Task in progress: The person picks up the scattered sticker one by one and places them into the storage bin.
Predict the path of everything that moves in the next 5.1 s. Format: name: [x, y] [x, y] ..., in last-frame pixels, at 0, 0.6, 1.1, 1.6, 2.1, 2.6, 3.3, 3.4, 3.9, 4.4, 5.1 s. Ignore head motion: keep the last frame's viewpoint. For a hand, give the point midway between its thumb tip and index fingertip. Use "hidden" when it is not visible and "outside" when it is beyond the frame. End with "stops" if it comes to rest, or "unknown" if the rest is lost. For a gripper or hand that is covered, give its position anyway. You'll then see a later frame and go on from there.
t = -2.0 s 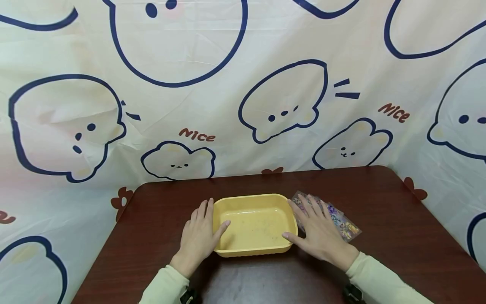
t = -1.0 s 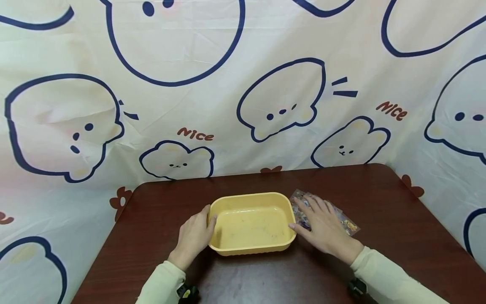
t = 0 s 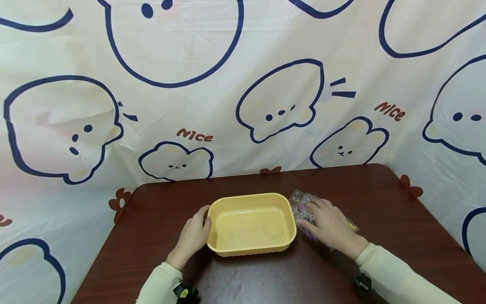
right hand: [297, 212] [303, 210] [307, 211] [312, 211] [318, 212] [320, 214] [319, 213] [320, 212] [323, 205] [329, 204] [336, 209]

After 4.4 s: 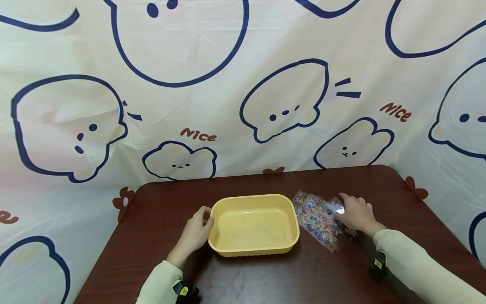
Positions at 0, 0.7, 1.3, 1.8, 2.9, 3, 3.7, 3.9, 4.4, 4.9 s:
clear sticker sheet with colorful cartoon ponies: [331, 222] [334, 226] [337, 224] [336, 221] [332, 211] [331, 211] [320, 209] [316, 210] [304, 212] [297, 212]
right hand: [332, 205] [340, 210] [345, 211] [346, 210] [343, 200] [342, 199] [331, 196] [328, 197] [317, 199] [310, 200]

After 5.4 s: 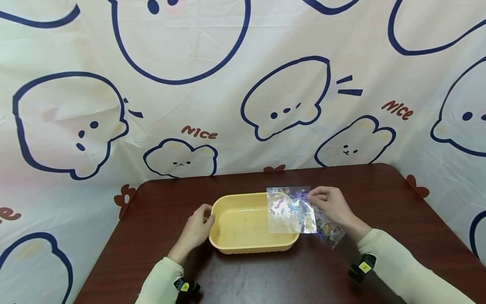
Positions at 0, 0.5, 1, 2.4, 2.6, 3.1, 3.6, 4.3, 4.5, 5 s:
clear sticker sheet with colorful cartoon ponies: [290, 209] [286, 212] [281, 213] [271, 218] [270, 219] [266, 221] [265, 225] [263, 226] [261, 227] [258, 228]
right hand: [303, 197] [298, 199] [293, 201] [280, 204] [277, 205] [273, 209] [271, 212] stops

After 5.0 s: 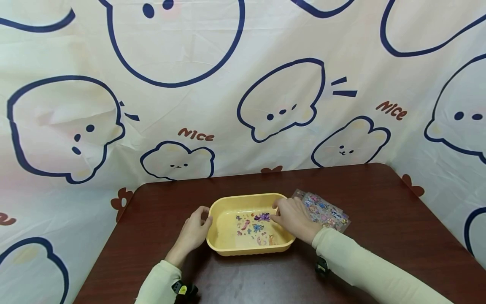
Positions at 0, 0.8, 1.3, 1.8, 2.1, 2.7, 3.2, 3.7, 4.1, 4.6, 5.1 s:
right hand: [266, 213] [269, 206] [279, 202] [286, 201] [293, 202] [299, 204] [306, 205] [311, 206] [318, 208] [323, 211] [324, 211]

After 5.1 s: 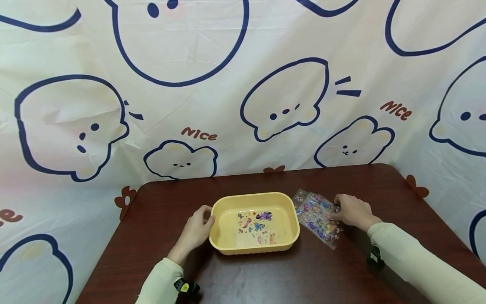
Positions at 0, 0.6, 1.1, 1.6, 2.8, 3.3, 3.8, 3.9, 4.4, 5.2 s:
clear sticker sheet with colorful cartoon ponies: [324, 215] [324, 215] [323, 214] [323, 213] [325, 211] [326, 209] [326, 207] [326, 206] [327, 202] [326, 194]
right hand: [327, 211] [327, 210] [328, 213] [332, 211] [339, 208] [339, 206] [340, 206] [340, 205] [341, 200] [342, 193]

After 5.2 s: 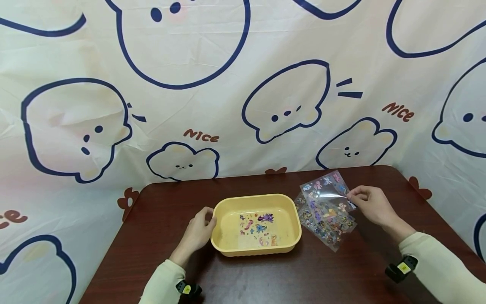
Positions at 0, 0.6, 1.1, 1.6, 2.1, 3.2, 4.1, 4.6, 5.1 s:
clear sticker sheet with colorful cartoon ponies: [328, 196] [322, 198] [314, 201] [306, 207] [301, 209] [288, 217] [277, 219] [272, 222] [270, 225]
right hand: [344, 195] [338, 197] [329, 202] [320, 208] [314, 211] [299, 219] [288, 220] [283, 221] [281, 224]

